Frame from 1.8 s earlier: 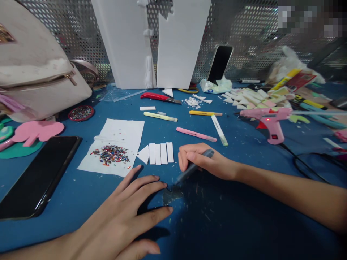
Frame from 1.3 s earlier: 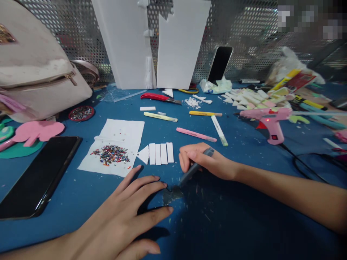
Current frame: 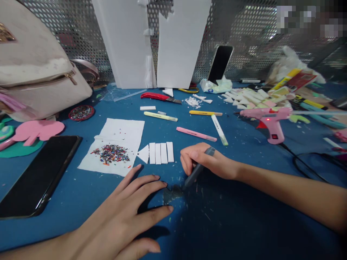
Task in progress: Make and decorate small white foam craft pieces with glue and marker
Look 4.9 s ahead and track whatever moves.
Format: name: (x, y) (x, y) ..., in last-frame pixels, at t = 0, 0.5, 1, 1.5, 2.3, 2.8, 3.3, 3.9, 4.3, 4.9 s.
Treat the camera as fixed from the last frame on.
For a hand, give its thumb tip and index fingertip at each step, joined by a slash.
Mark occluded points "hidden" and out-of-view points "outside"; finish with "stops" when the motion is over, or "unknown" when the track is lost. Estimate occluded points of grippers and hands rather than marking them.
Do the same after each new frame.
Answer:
dark grey marker: (198, 170) (200, 171) (198, 179) (197, 176) (194, 171) (194, 173) (196, 174) (195, 171) (199, 175) (197, 171)
right hand: (186, 153)/(190, 175) (186, 154)/(192, 178) (189, 166)/(189, 181) (185, 164)/(191, 182) (185, 160)/(190, 182) (186, 160)/(191, 181) (186, 159)/(189, 180) (185, 158)/(189, 179) (186, 157)/(191, 180) (186, 155)/(189, 178)

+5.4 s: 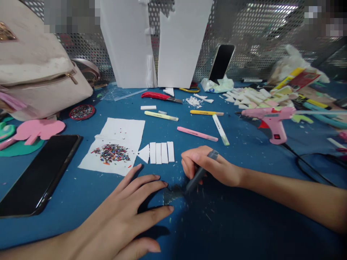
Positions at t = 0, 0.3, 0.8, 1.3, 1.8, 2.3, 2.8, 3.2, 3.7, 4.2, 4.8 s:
dark grey marker: (201, 173) (198, 170) (198, 169) (200, 171) (201, 171) (194, 175) (193, 174) (194, 177) (192, 175) (192, 180) (193, 177)
right hand: (187, 153)/(193, 178) (188, 153)/(192, 177) (188, 152)/(193, 177) (188, 151)/(194, 176) (188, 151)/(193, 176) (185, 164)/(189, 181) (185, 166)/(189, 182) (185, 168)/(188, 182) (184, 172)/(188, 183) (185, 175)/(187, 184) (184, 172)/(186, 180)

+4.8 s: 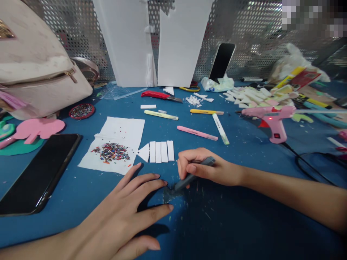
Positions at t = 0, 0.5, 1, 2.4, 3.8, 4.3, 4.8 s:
dark grey marker: (192, 176) (193, 173) (193, 172) (199, 174) (204, 150) (207, 140) (211, 144)
dark grey foam piece: (171, 194) (171, 194) (171, 193) (172, 194) (174, 193) (161, 130) (171, 131)
left hand: (159, 252)/(175, 209) (159, 249)/(175, 209) (159, 247)/(176, 209) (159, 249)/(175, 209) (161, 254)/(178, 210) (145, 143)/(161, 141) (162, 135)/(167, 138)
right hand: (183, 171)/(185, 178) (185, 168)/(186, 180) (184, 164)/(187, 180) (185, 156)/(191, 180) (203, 125)/(198, 151) (213, 117)/(202, 140) (212, 119)/(205, 146)

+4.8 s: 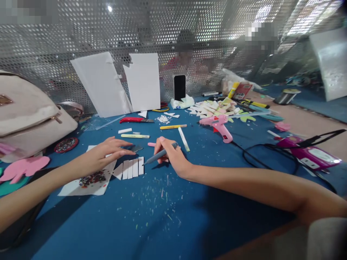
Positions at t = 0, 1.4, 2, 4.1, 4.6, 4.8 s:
dark grey marker: (161, 154) (163, 156) (166, 147) (162, 192) (162, 177) (158, 179)
white foam strip: (141, 166) (141, 166) (141, 166) (146, 198) stops
white foam strip: (136, 168) (136, 168) (136, 168) hidden (134, 192) (134, 192)
left hand: (127, 154)/(135, 155) (138, 172)/(137, 148) (141, 188)/(140, 157) unknown
right hand: (158, 136)/(157, 156) (162, 137)/(160, 157) (158, 141)/(152, 142) (155, 203)/(151, 200) (151, 190)/(149, 182) (151, 192)/(147, 184)

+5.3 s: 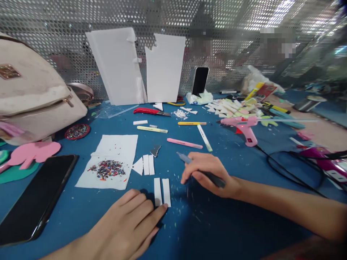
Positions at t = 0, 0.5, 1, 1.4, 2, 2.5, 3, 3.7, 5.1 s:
dark grey marker: (201, 170) (189, 169) (187, 169) (188, 170) (189, 173) (190, 175) (189, 174) (188, 171) (188, 171)
left hand: (158, 225)/(169, 206) (166, 239)/(175, 224) (162, 224)/(172, 206) (162, 219)/(172, 206) (167, 225)/(173, 205) (167, 225)/(173, 206) (166, 226)/(172, 206) (163, 222)/(172, 205) (166, 229)/(173, 213)
right hand: (193, 175)/(184, 176) (175, 166)/(171, 172) (169, 168)/(180, 174) (171, 167)/(181, 174) (171, 170)/(184, 176) (171, 172)/(185, 177) (171, 171)/(185, 179) (171, 165)/(182, 176) (171, 170)/(168, 170)

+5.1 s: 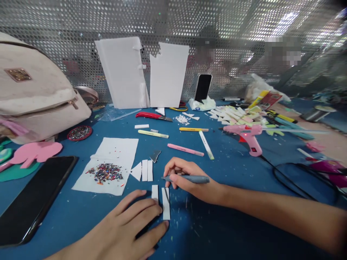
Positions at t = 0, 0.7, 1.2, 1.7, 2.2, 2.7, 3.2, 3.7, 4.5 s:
dark grey marker: (187, 179) (188, 180) (192, 184) (194, 186) (193, 183) (191, 182) (191, 176) (192, 182) (192, 180)
left hand: (161, 242)/(170, 225) (152, 230)/(161, 220) (152, 228)/(163, 218) (155, 233)/(162, 223) (157, 257)/(166, 236) (157, 249)/(167, 235) (158, 236)/(164, 220) (153, 226)/(163, 217) (157, 228)/(164, 216)
right hand: (169, 177)/(166, 177) (170, 176)/(168, 179) (173, 178)/(179, 191) (174, 182)/(182, 195) (174, 176)/(181, 191) (172, 177)/(180, 189) (172, 174)/(178, 182) (174, 177)/(181, 184) (173, 175)/(180, 186)

